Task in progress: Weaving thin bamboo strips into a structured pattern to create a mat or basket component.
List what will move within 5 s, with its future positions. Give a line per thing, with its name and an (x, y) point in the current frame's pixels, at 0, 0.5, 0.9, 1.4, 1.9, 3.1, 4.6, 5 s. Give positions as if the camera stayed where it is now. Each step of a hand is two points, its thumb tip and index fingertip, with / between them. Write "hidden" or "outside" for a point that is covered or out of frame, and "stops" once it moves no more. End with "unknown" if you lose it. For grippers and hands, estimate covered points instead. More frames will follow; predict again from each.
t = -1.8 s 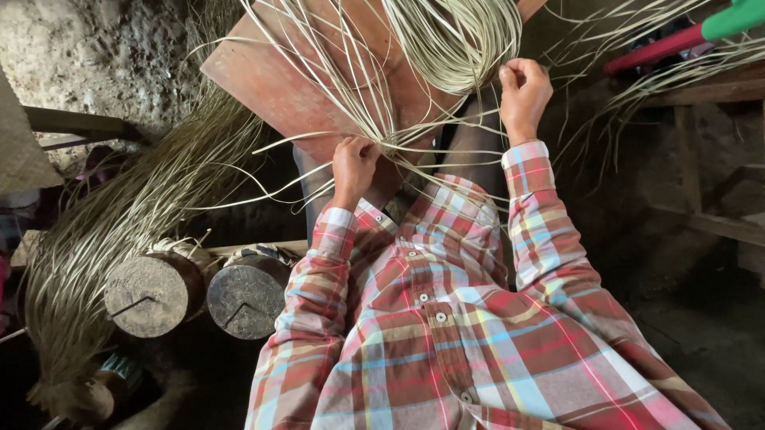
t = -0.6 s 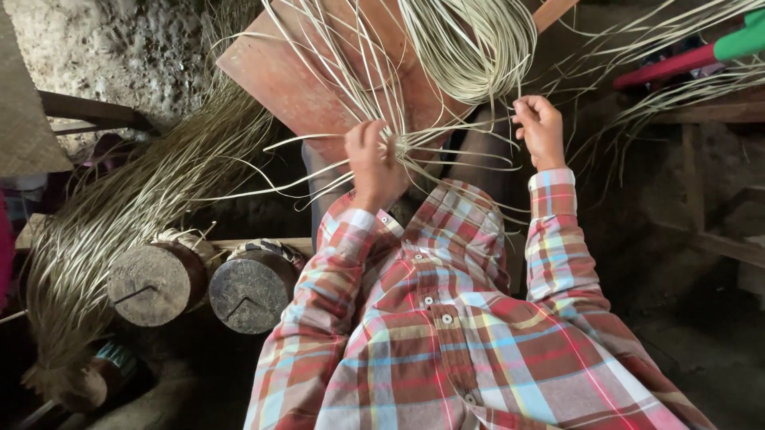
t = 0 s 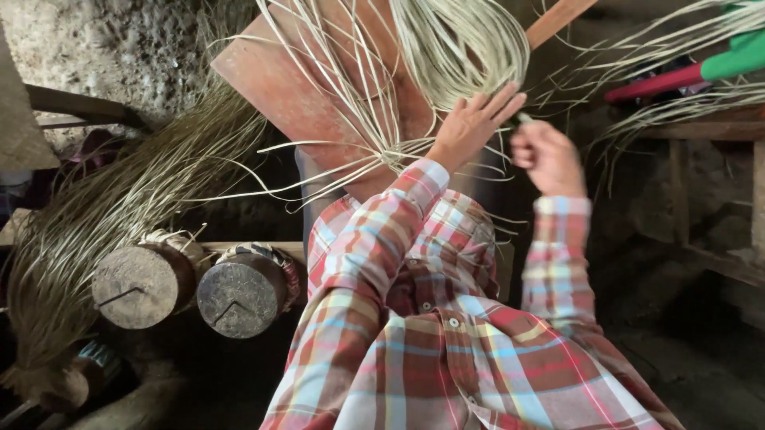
long thin bamboo strip: (524, 118) (625, 189) (547, 159) (546, 148) (557, 124) (505, 141) (408, 127) (407, 128)
left hand: (488, 119)/(525, 94) (486, 152)/(513, 126) (434, 181)/(444, 163) (419, 184)/(411, 189) (402, 160)/(404, 141) (387, 163)/(377, 151) (348, 165)/(352, 162) (314, 117)/(319, 79)
right hand: (523, 132)/(525, 131) outside (450, 171)/(444, 164) (486, 132)/(484, 126) (483, 128)/(465, 126) (390, 179)/(416, 160) (413, 99)/(406, 104) (404, 122)/(396, 130)

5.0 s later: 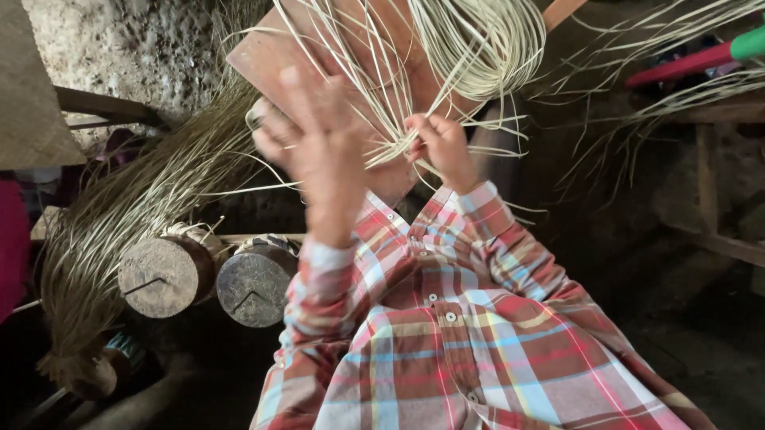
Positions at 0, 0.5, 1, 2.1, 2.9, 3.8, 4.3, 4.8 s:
long thin bamboo strip: (418, 123) (419, 119) (427, 115) (441, 127) (448, 120) (473, 117) (475, 117) (466, 125)
left hand: (326, 114)/(331, 76) (410, 140)/(408, 141) (417, 135)/(420, 130) (397, 173)/(403, 171) (423, 146)/(428, 139) (403, 170)/(412, 164) (400, 172)/(409, 169) (435, 155)/(438, 149)
right hand: (416, 117)/(407, 126) (406, 118)/(404, 120) (423, 107)/(418, 110) (491, 67)/(477, 68) (449, 124)/(450, 100) (547, 56)/(534, 54) (558, 49)/(543, 53) (457, 122)/(459, 134)

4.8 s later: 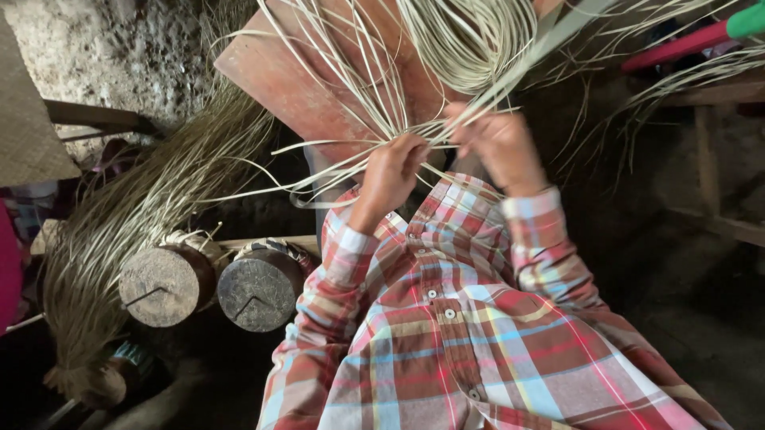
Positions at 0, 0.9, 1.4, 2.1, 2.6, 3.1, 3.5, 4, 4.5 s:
long thin bamboo strip: (457, 122) (477, 129) (449, 122) (383, 147) (326, 163) (410, 131) (440, 112) (411, 126) (344, 139)
left hand: (428, 153)/(430, 147) (363, 179)/(367, 174) (405, 182)/(401, 174) (325, 169)/(331, 163) (127, 206)/(132, 199) (354, 144)/(355, 144) (442, 127)/(439, 109) (391, 148)/(410, 129) (242, 174)/(250, 154)
right hand: (447, 119)/(450, 132) (583, 64)/(574, 66) (497, 126)/(489, 114) (430, 156)/(428, 165) (491, 125)/(489, 133) (464, 104)/(459, 108) (440, 114)/(449, 103) (410, 112)/(412, 119) (426, 118)/(429, 122)

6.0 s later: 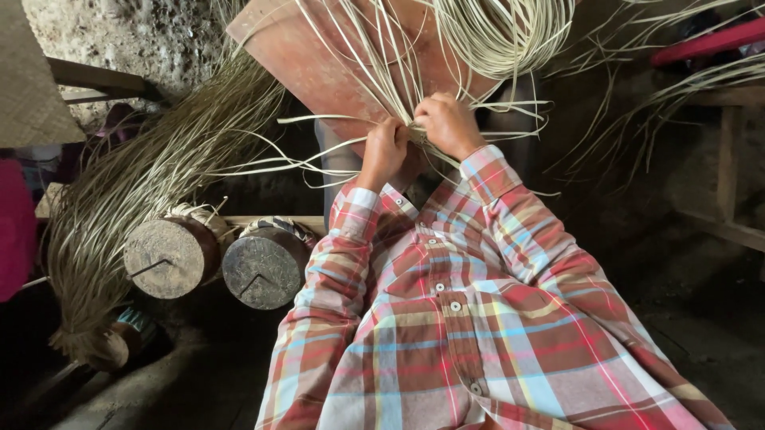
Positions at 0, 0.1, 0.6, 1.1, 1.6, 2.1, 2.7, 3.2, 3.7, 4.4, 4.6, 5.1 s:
right hand: (416, 119)/(419, 116) (435, 105)/(437, 106) (423, 121)/(429, 124) (424, 141)/(412, 121) (413, 128)/(405, 126) (411, 128)/(405, 121) (420, 124)/(413, 127) (409, 77)/(403, 90) (420, 155)/(416, 160) (554, 106)/(556, 118) (558, 60)/(560, 55) (556, 63)/(557, 65)

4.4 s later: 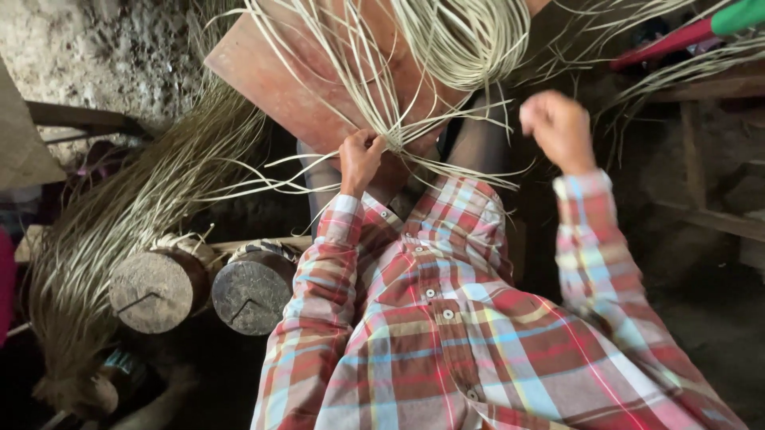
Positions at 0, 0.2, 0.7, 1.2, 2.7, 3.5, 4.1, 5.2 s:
long thin bamboo strip: hidden hidden (520, 79) (511, 85) (451, 114) (424, 112) (387, 220) (450, 125)
left hand: (382, 138)/(382, 140) (381, 138)/(382, 147) (384, 140)/(378, 143) (448, 119)/(451, 90) (382, 151)/(387, 145) (199, 127)/(199, 118) (13, 226)/(21, 217) (336, 88)/(341, 94)
right hand: (521, 114)/(524, 125) (521, 72)/(522, 67) (519, 75)/(520, 77) (500, 93)/(501, 91) (507, 93)/(496, 94) (650, 114)/(639, 99) (742, 116)/(733, 124) (391, 135)/(392, 139)

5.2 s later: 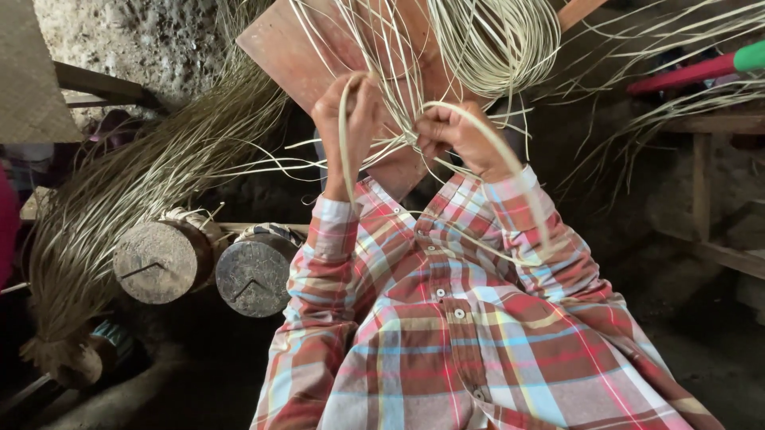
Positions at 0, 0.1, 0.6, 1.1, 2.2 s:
long thin bamboo strip: (478, 123) (462, 146) (383, 101) (508, 99) (376, 143)
left hand: (371, 73)/(374, 80) (336, 65)/(337, 65) (181, 80)/(185, 77) (321, 163)/(324, 161) (345, 142)/(344, 139)
right hand: (418, 127)/(417, 132) (424, 132)/(422, 138) (587, 118)/(582, 121) (709, 93)/(719, 79) (411, 122)/(417, 122)

